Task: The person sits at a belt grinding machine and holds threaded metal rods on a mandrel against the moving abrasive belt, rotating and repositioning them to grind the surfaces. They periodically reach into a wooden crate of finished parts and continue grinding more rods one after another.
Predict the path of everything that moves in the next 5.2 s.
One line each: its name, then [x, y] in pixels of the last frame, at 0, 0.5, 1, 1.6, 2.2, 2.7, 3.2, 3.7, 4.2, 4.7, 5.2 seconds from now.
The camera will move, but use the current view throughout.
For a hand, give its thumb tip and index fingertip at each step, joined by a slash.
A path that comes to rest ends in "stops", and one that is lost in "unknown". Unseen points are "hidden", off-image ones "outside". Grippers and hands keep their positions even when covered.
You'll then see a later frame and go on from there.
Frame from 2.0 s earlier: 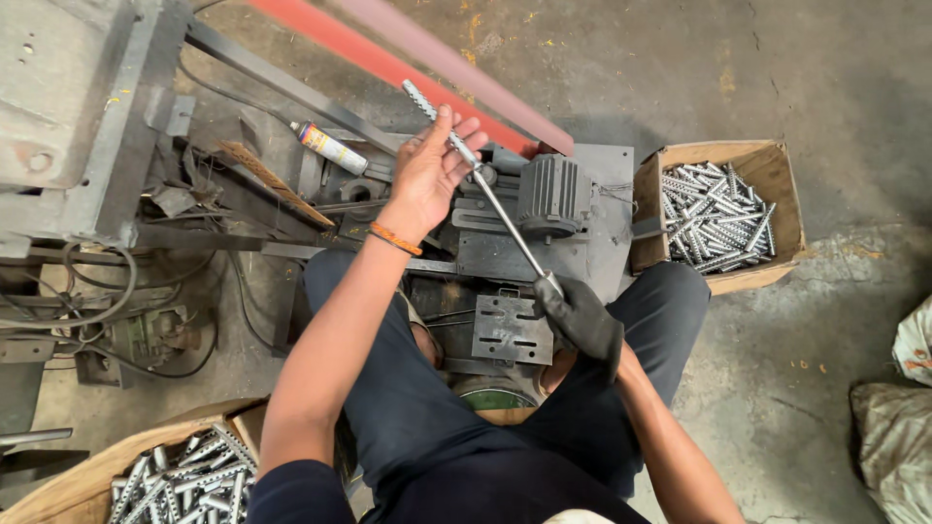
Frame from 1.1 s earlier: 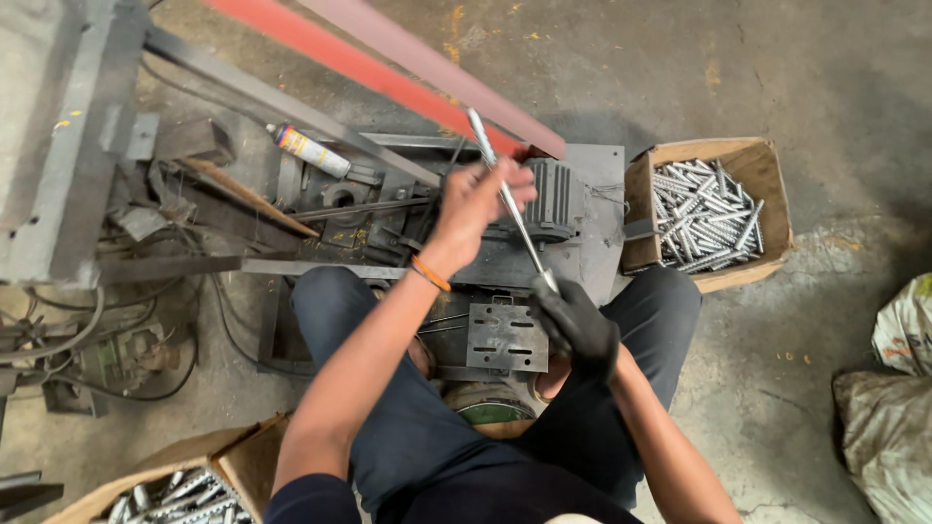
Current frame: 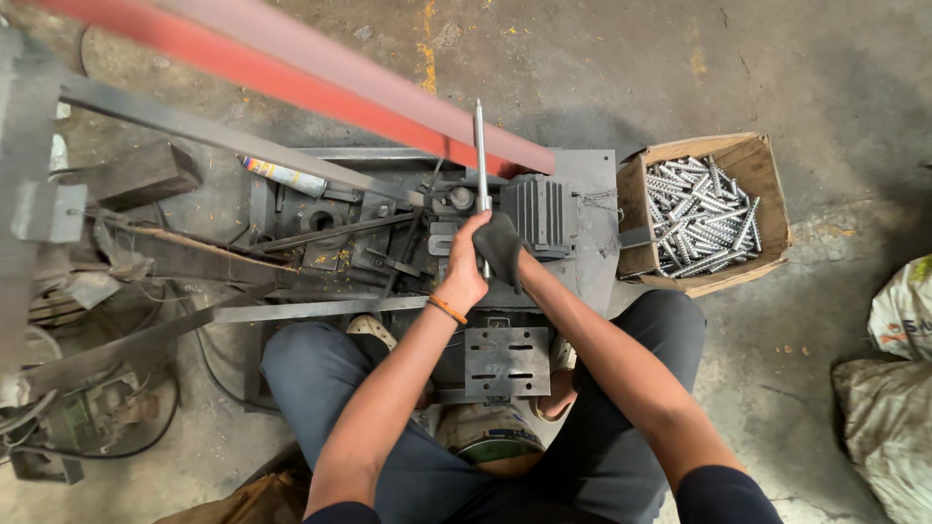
steel mandrel rod with handle: [484, 192] [488, 154] [484, 134] [484, 127] [480, 130] [487, 128] [483, 125] [483, 125] [464, 136] [498, 237] [749, 328]
perforated metal tube: [481, 150] [490, 111] [488, 91] [493, 52] [487, 62] [495, 84] [491, 80] [491, 79] [464, 86] [492, 170] [796, 313]
left hand: [483, 212]/[492, 217] [489, 171]/[497, 179] [487, 146]/[490, 155] [485, 145]/[486, 153] [480, 151]/[482, 158] [487, 145]/[488, 153] [483, 143]/[484, 152] [483, 142]/[484, 151] [468, 156]/[472, 162] [506, 276]/[504, 253] [526, 436]/[529, 387]
right hand: [475, 239]/[477, 241] [469, 186]/[470, 194] [460, 170]/[455, 175] [458, 153]/[456, 164] [454, 155]/[453, 163] [464, 147]/[460, 156] [458, 146]/[455, 155] [458, 146]/[454, 155] [445, 177]/[445, 175] [480, 289]/[482, 282] [717, 301]/[716, 318]

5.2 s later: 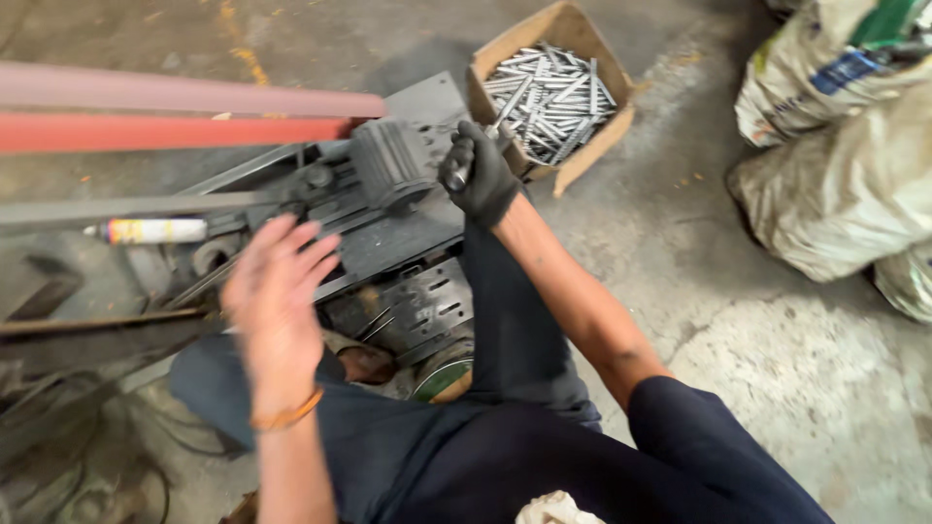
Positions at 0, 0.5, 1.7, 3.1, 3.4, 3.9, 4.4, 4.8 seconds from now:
left hand: [280, 253]/[284, 226] outside/[96, 504] outside outside outside outside outside outside
right hand: [461, 122]/[465, 135] [448, 113]/[445, 116] [423, 141]/[420, 137] [441, 104]/[439, 90] [445, 103]/[443, 85] [444, 103]/[443, 82] [445, 103]/[445, 79] [448, 101]/[447, 75]

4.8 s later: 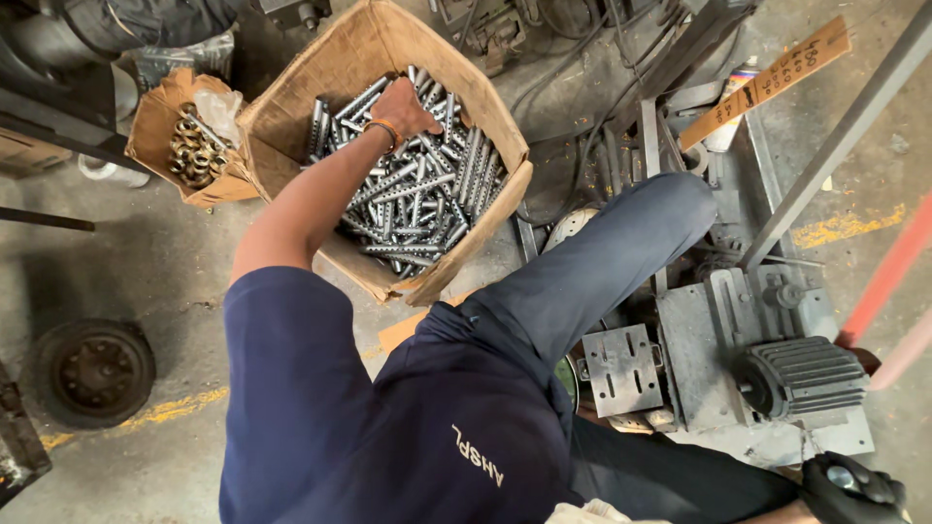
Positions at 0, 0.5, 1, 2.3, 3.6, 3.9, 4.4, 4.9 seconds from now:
steel mandrel rod with handle: [842, 477] [840, 478] [840, 481] [688, 365] [756, 388] [747, 407] [846, 421] outside
bunch of perforated metal tubes: [414, 99] [413, 98] [345, 61] [498, 135] [714, 340] [691, 349] [708, 325] [785, 311]
left hand: [443, 130]/[409, 97] [440, 123]/[419, 110] [358, 42]/[333, 33] [503, 105]/[510, 105] [748, 336]/[740, 337] [726, 349]/[725, 352] [735, 338]/[733, 334] [811, 340]/[816, 328]
right hand: [888, 463]/[917, 469] [888, 468]/[923, 475] [890, 470]/[928, 479] [660, 417]/[642, 407] [719, 398]/[742, 395] [706, 409]/[723, 401] [772, 395]/[789, 391] [868, 376]/[853, 369]

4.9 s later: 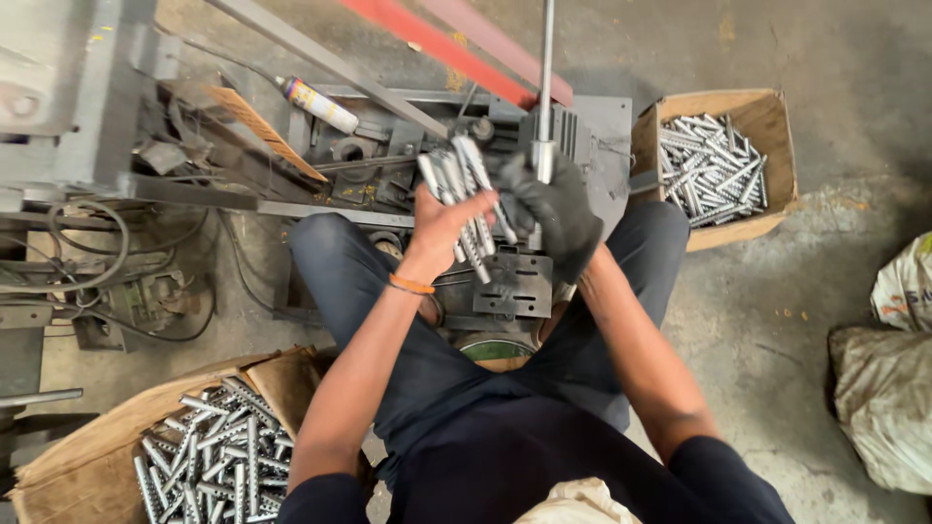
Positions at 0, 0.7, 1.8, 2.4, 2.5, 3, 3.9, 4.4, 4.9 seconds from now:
steel mandrel rod with handle: [545, 124] [506, 219] [513, 213] [498, 79] [497, 74] [495, 59] [488, 37] [480, 22] [478, 23]
bunch of perforated metal tubes: [459, 204] [398, 153] [472, 197] [422, 127] [422, 121] [429, 114] [437, 116] stops
perforated metal tube: [486, 186] [408, 113] [488, 161] [491, 41] [493, 39] [494, 25] [490, 1] outside outside
left hand: [489, 192]/[482, 181] [400, 108]/[410, 109] [500, 179]/[491, 178] [436, 100]/[430, 100] [434, 95]/[428, 96] [440, 90]/[434, 91] [448, 93]/[441, 94] stops
right hand: [516, 174]/[514, 176] [538, 253]/[533, 271] [509, 236]/[507, 244] [484, 92]/[490, 111] [482, 89]/[488, 105] [476, 75]/[487, 90] [469, 51]/[472, 64] [462, 37]/[473, 56] [460, 45]/[469, 57]

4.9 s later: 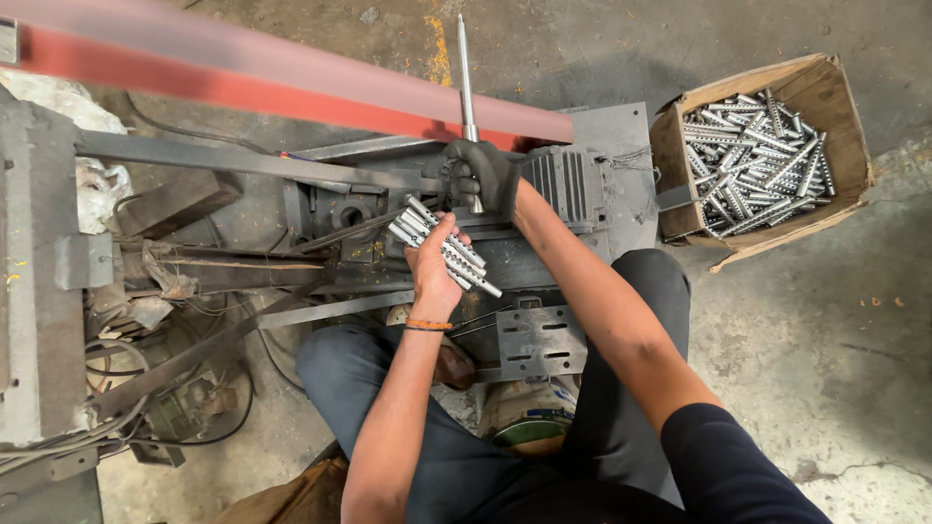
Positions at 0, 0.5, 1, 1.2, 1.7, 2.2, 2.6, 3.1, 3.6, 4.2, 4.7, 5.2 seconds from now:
steel mandrel rod with handle: [469, 121] [469, 115] [475, 115] [469, 115] [464, 131] [486, 171] [496, 266] [552, 315] [519, 327] [521, 321] [498, 199] [494, 160]
bunch of perforated metal tubes: [443, 245] [442, 242] [441, 242] [441, 242] [440, 245] [436, 242] [428, 265] [373, 274] [403, 284] [421, 276] [424, 261] [425, 253]
perforated metal tube: [466, 74] [468, 69] [475, 70] [467, 67] [454, 75] [471, 125] [441, 222] [406, 250] [391, 239] [413, 226] [470, 144] [480, 116]
left hand: [450, 217]/[442, 217] [450, 215]/[442, 215] [449, 216]/[441, 216] [449, 215]/[441, 216] [451, 215]/[442, 217] [464, 229]/[455, 230] [432, 272]/[426, 247] [389, 276]/[365, 261] [383, 240]/[393, 238] [431, 241]/[435, 234] [427, 226]/[427, 229] [429, 218]/[427, 224]
right hand: [452, 149]/[465, 164] [452, 144]/[468, 158] [452, 144]/[473, 157] [454, 147]/[459, 159] [448, 160]/[459, 173] [474, 203]/[488, 220] [492, 304]/[510, 299] [586, 366]/[577, 338] [556, 373]/[555, 387] [534, 370]/[545, 371] [487, 229]/[501, 243] [479, 191]/[492, 208]

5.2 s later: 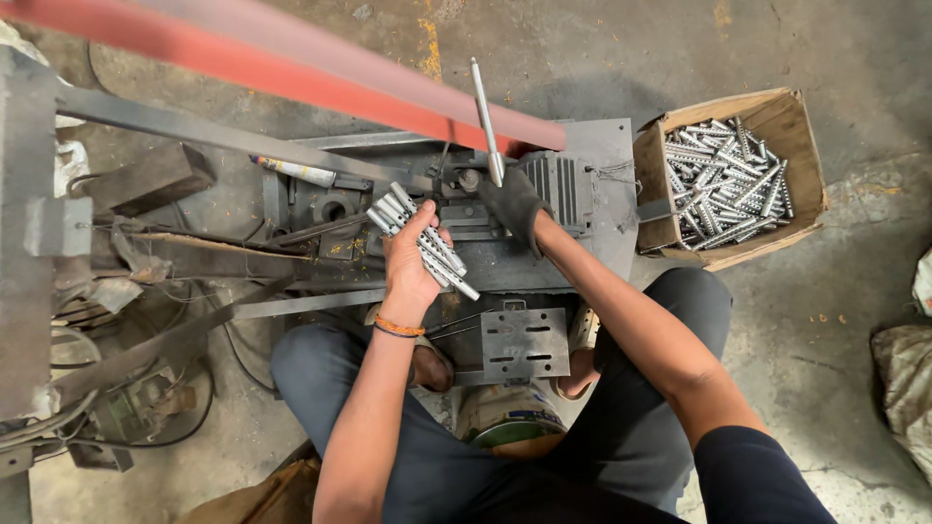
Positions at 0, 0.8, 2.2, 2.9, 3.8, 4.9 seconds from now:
steel mandrel rod with handle: [494, 154] [476, 122] [481, 112] [475, 119] [496, 207] [515, 169]
bunch of perforated metal tubes: [422, 240] [429, 235] [434, 235] [434, 235] [418, 250] [398, 254]
perforated metal tube: [484, 109] [470, 73] [482, 65] [472, 71] [486, 157] [513, 92]
left hand: [429, 205]/[426, 211] [436, 200]/[433, 207] [444, 203]/[439, 210] [443, 201]/[438, 208] [422, 215]/[420, 220] [392, 223]/[395, 227]
right hand: [477, 184]/[488, 202] [457, 151]/[465, 173] [461, 147]/[457, 157] [457, 155]/[459, 169] [479, 242]/[495, 253] [494, 204]/[504, 218]

